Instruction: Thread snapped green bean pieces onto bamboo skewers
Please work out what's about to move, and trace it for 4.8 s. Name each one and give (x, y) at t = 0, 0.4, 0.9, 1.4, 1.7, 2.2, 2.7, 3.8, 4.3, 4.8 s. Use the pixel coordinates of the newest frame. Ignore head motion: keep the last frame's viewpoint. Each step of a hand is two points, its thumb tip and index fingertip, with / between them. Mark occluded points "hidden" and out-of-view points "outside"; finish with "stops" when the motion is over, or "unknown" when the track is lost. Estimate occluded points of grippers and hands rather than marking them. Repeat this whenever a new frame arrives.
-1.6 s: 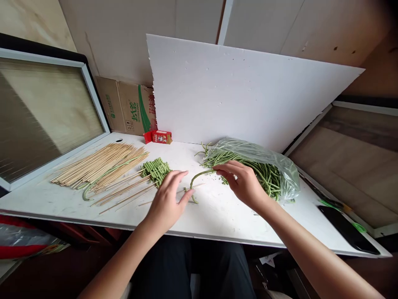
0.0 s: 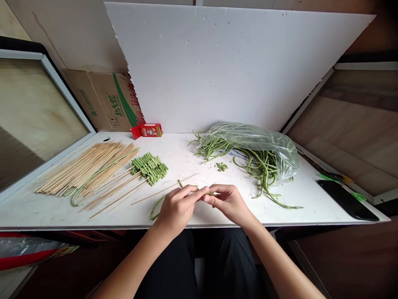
long green bean: (163, 199) (157, 202) (159, 198) (159, 197) (159, 196) (152, 195) (153, 195) (161, 192) (159, 197) (160, 196)
green bean tip: hidden hidden hidden hidden hidden (214, 179) (225, 165) hidden hidden hidden
short green bean piece: hidden hidden hidden hidden hidden hidden hidden hidden (212, 196) (214, 188)
left hand: (197, 195)/(209, 188) (194, 190)/(202, 183) (199, 192)/(202, 193) (193, 193)/(200, 199) (193, 193)/(200, 201) (188, 186)/(192, 187) (189, 187)/(192, 180) (197, 193)/(200, 190) (195, 193)/(198, 196) (197, 195)/(202, 185)
right hand: (203, 198)/(202, 195) (210, 192)/(209, 189) (206, 199)/(203, 196) (203, 199)/(203, 200) (203, 198)/(202, 202) (216, 183)/(216, 184) (224, 162)/(226, 163) (204, 194)/(203, 190) (209, 193)/(207, 199) (212, 187)/(211, 185)

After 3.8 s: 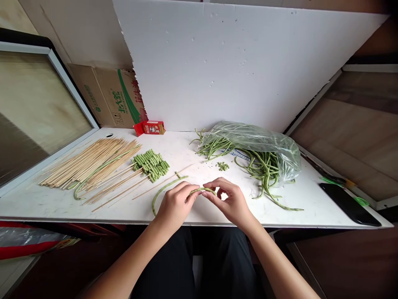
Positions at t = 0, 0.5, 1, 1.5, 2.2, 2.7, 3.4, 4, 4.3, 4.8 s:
long green bean: (163, 189) (160, 194) (162, 192) (165, 191) (161, 195) (164, 190) (170, 187) (174, 185) (169, 191) (170, 186)
left hand: (198, 191)/(201, 188) (196, 191)/(199, 194) (198, 193)/(203, 183) (201, 196)/(203, 189) (203, 202)/(205, 205) (198, 191)/(201, 190) (204, 202)/(202, 185) (205, 200)/(204, 197) (205, 201)/(206, 202) (202, 197)/(201, 196)
right hand: (205, 192)/(204, 188) (210, 192)/(208, 198) (213, 186)/(212, 183) (207, 194)/(205, 193) (209, 197)/(203, 203) (223, 179)/(219, 178) (220, 184)/(214, 181) (210, 195)/(207, 192) (208, 195)/(206, 199) (216, 188)/(214, 187)

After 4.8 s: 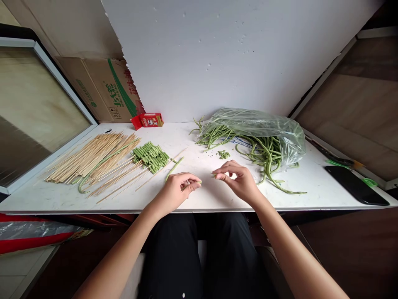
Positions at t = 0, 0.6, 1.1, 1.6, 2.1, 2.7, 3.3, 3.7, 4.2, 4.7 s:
long green bean: (169, 175) (170, 176) (174, 173) (176, 174) (174, 178) (173, 172) (174, 172) (176, 172) (186, 189) (188, 192)
left hand: (201, 184)/(201, 184) (197, 185)/(204, 175) (202, 188)/(204, 172) (205, 189)/(206, 187) (206, 193)/(207, 197) (197, 181)/(202, 179) (199, 185)/(205, 183) (200, 187)/(206, 178) (204, 189)/(205, 184) (206, 193)/(206, 194)
right hand: (216, 175)/(214, 174) (220, 170)/(216, 171) (208, 186)/(205, 179) (209, 183)/(208, 181) (207, 186)/(206, 193) (224, 166)/(221, 165) (228, 164)/(219, 166) (215, 177)/(211, 173) (209, 182)/(208, 182) (207, 188)/(206, 191)

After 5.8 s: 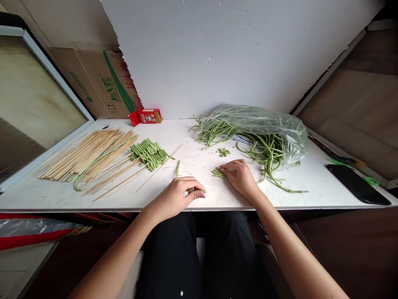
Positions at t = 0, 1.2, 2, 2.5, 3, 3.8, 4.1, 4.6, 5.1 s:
long green bean: (185, 191) (192, 185) (191, 185) (192, 189) (186, 184) (189, 189) stops
short green bean piece: hidden hidden hidden hidden (221, 178) (230, 168) hidden hidden hidden
left hand: (205, 194)/(206, 194) (204, 187)/(205, 183) (205, 188)/(204, 188) (203, 190)/(204, 196) (200, 187)/(200, 190) (205, 193)/(204, 191) (204, 194)/(204, 191) (197, 184)/(207, 178) (204, 188)/(203, 177)
right hand: (221, 168)/(219, 168) (209, 186)/(207, 181) (207, 185)/(206, 186) (204, 190)/(206, 194) (215, 185)/(214, 183) (222, 168)/(223, 167) (231, 170)/(222, 161) (230, 167)/(222, 159) (208, 183)/(205, 182)

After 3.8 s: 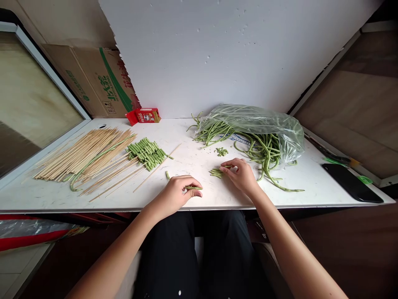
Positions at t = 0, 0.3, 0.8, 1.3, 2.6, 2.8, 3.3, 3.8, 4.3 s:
left hand: (202, 192)/(202, 190) (202, 193)/(202, 190) (195, 183)/(205, 177) (202, 187)/(201, 176) (198, 186)/(200, 187) (198, 187)/(200, 193) (196, 184)/(198, 185) (199, 187)/(200, 185) (198, 188)/(198, 179)
right hand: (220, 167)/(221, 166) (229, 169)/(220, 161) (228, 166)/(220, 159) (205, 182)/(203, 181) (202, 185)/(202, 186) (201, 186)/(201, 190) (226, 162)/(222, 161) (222, 164)/(226, 168) (201, 183)/(201, 184)

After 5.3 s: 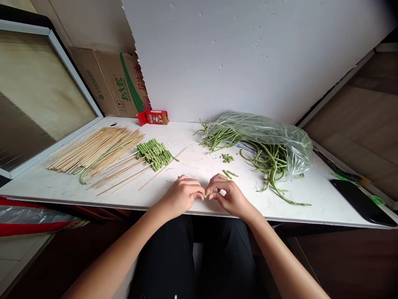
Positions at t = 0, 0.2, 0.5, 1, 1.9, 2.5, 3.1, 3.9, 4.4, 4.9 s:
long green bean: (200, 195) (200, 195) (190, 190) (190, 183) (197, 186) (201, 187) (200, 194) (189, 183) (197, 180) (200, 179)
left hand: (199, 191)/(202, 200) (201, 193)/(202, 202) (192, 187)/(197, 195) (198, 185)/(202, 185) (200, 188)/(207, 179) (201, 187)/(203, 188) (200, 192)/(203, 200) (198, 184)/(198, 184) (193, 171)/(191, 173) (196, 171)/(193, 175)
right hand: (206, 193)/(205, 197) (205, 194)/(206, 199) (217, 187)/(217, 191) (237, 169)/(233, 169) (206, 189)/(203, 185) (206, 186)/(204, 186) (208, 191)/(204, 196) (233, 169)/(234, 171) (223, 174)/(220, 173) (210, 185)/(209, 184)

